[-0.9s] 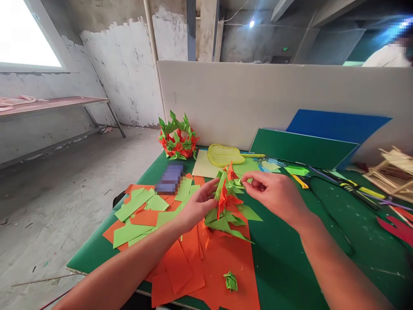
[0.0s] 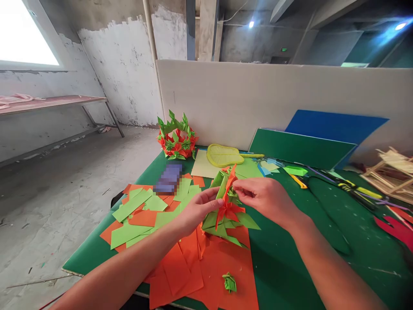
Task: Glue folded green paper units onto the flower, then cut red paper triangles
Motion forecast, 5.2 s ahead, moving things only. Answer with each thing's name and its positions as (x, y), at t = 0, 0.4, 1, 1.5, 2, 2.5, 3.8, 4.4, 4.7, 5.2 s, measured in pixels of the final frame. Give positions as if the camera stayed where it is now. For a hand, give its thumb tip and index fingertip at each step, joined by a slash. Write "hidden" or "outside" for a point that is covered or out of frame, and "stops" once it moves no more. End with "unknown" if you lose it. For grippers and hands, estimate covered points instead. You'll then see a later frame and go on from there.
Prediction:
right hand: (242, 191)/(242, 199) (242, 192)/(241, 201) (239, 190)/(234, 193) (235, 191)/(227, 189) (238, 192)/(227, 197) (241, 195)/(231, 203) (237, 194)/(235, 203) (244, 196)/(234, 205) (242, 195)/(234, 203) (240, 193)/(232, 202)

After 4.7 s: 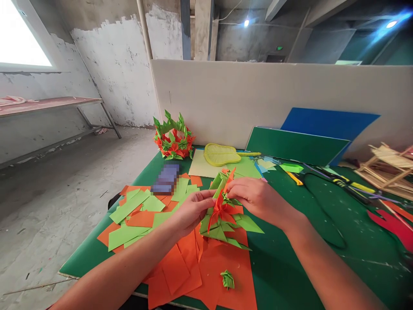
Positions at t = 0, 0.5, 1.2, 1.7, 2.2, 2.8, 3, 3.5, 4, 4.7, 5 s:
green and orange origami flower crown: (223, 213) (223, 211) (223, 209) (226, 202) (228, 203) (224, 191) (224, 190) (225, 188) (223, 194) stops
pink hot glue gun: hidden hidden hidden (266, 188) (265, 188) (263, 181) (268, 167) (282, 140) (259, 161) (254, 159) (256, 159)
left hand: (221, 200)/(226, 192) (219, 198)/(225, 190) (216, 198)/(222, 188) (212, 191)/(214, 173) (215, 247)/(231, 213) (222, 213)/(224, 214) unknown
right hand: (237, 193)/(229, 201) (236, 191)/(228, 200) (232, 190)/(224, 195) (262, 175)/(256, 177) (265, 191)/(273, 194) (267, 188)/(268, 187) (272, 176)/(272, 174) (283, 151)/(278, 153) (256, 176)/(270, 167) (259, 169)/(262, 164) (260, 168)/(264, 164)

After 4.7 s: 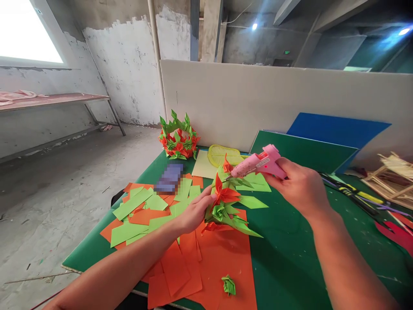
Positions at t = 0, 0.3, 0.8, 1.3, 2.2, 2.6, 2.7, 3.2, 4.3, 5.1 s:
green and orange origami flower crown: (227, 198) (227, 198) (227, 197) (227, 196) (228, 195) (227, 193) (228, 193) (226, 191) (226, 198) (227, 215)
small green paper rose: (228, 285) (228, 285) (228, 285) (228, 285) (228, 285) (228, 285) (228, 285) (228, 285) (246, 179) (231, 194)
pink hot glue gun: (261, 163) (263, 163) (262, 164) (264, 162) (266, 164) (270, 182) (273, 185) (284, 197) stops
left hand: (217, 195)/(223, 186) (216, 194)/(223, 185) (217, 194)/(223, 185) (216, 194)/(220, 183) (215, 192)/(219, 183) (213, 190)/(215, 181) (214, 190)/(215, 181) (212, 189)/(216, 181) (218, 195)/(223, 184) (220, 195)/(227, 194)
right hand: (266, 172)/(268, 168) (266, 172)/(271, 168) (266, 172)/(270, 170) (265, 172)/(274, 170) (273, 165)/(271, 175) (272, 183)/(284, 192) (273, 186)/(288, 195) (271, 226)/(271, 232) (248, 188)/(245, 172) (237, 196)/(236, 189)

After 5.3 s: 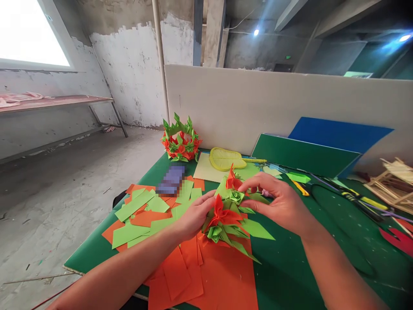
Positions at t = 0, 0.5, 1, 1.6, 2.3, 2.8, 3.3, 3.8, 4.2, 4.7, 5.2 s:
small green paper rose: (236, 197) (228, 199) (227, 201) (227, 200) (225, 202) (228, 207) (229, 208) (228, 210) hidden hidden hidden
left hand: (221, 196)/(229, 193) (221, 198)/(228, 194) (222, 198)/(230, 198) (221, 196)/(228, 202) (221, 195)/(225, 205) (228, 201)/(232, 209) (226, 202)/(225, 215) (226, 202)/(228, 214) (228, 202)/(233, 211) (228, 202)/(229, 214) (230, 202)/(230, 214)
right hand: (241, 201)/(241, 192) (236, 203)/(232, 198) (229, 206)/(232, 203) (231, 203)/(234, 208) (233, 200)/(230, 203) (235, 201)/(233, 205) (235, 202)/(235, 207) stops

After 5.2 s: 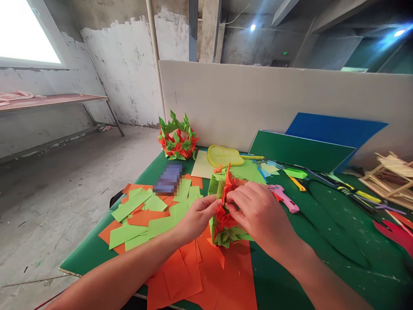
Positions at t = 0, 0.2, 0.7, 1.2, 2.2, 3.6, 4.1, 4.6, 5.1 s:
green and orange origami flower crown: (224, 213) (224, 213) (224, 213) (225, 210) (230, 199) (228, 198) (228, 199) (226, 204) (230, 200)
left hand: (227, 200)/(227, 211) (226, 200)/(225, 212) (225, 199)/(223, 213) (225, 198)/(225, 213) (224, 195)/(233, 200) (223, 196)/(223, 217) (222, 201)/(223, 221) (222, 200)/(223, 216) (220, 191)/(226, 202)
right hand: (232, 198)/(231, 206) (232, 198)/(231, 205) (232, 199)/(231, 205) (232, 199)/(230, 204) (236, 191)/(232, 197) (233, 194)/(235, 207) (234, 197)/(238, 212) (233, 196)/(234, 208) (262, 171)/(257, 169)

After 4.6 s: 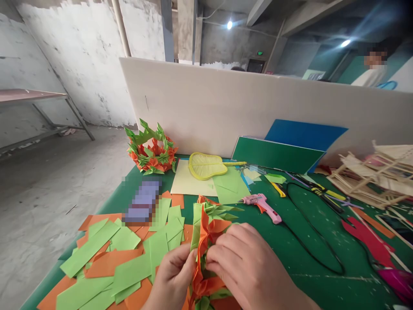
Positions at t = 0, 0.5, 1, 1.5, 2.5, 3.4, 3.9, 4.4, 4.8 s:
green and orange origami flower crown: (208, 254) (211, 252) (212, 252) (211, 253) (213, 240) (166, 145) (143, 121) (151, 130) (151, 130)
small green paper rose: (205, 263) (201, 251) (203, 259) (204, 261) (189, 272) hidden hidden hidden hidden
pink hot glue gun: (261, 205) (261, 205) (258, 202) (272, 198) (272, 202) stops
left hand: (202, 251)/(205, 269) (198, 244)/(208, 249) (199, 250)/(207, 254) (198, 251)/(207, 248) (182, 221)/(186, 221) (136, 138)/(146, 139) (128, 108)/(125, 111) unknown
right hand: (213, 254)/(216, 267) (246, 209)/(240, 203) (261, 212)/(265, 208) (277, 204)/(277, 202) (232, 214)/(219, 210) (196, 146)/(200, 136) (164, 121)/(166, 118) (222, 187)/(220, 176) (223, 201)/(223, 191)

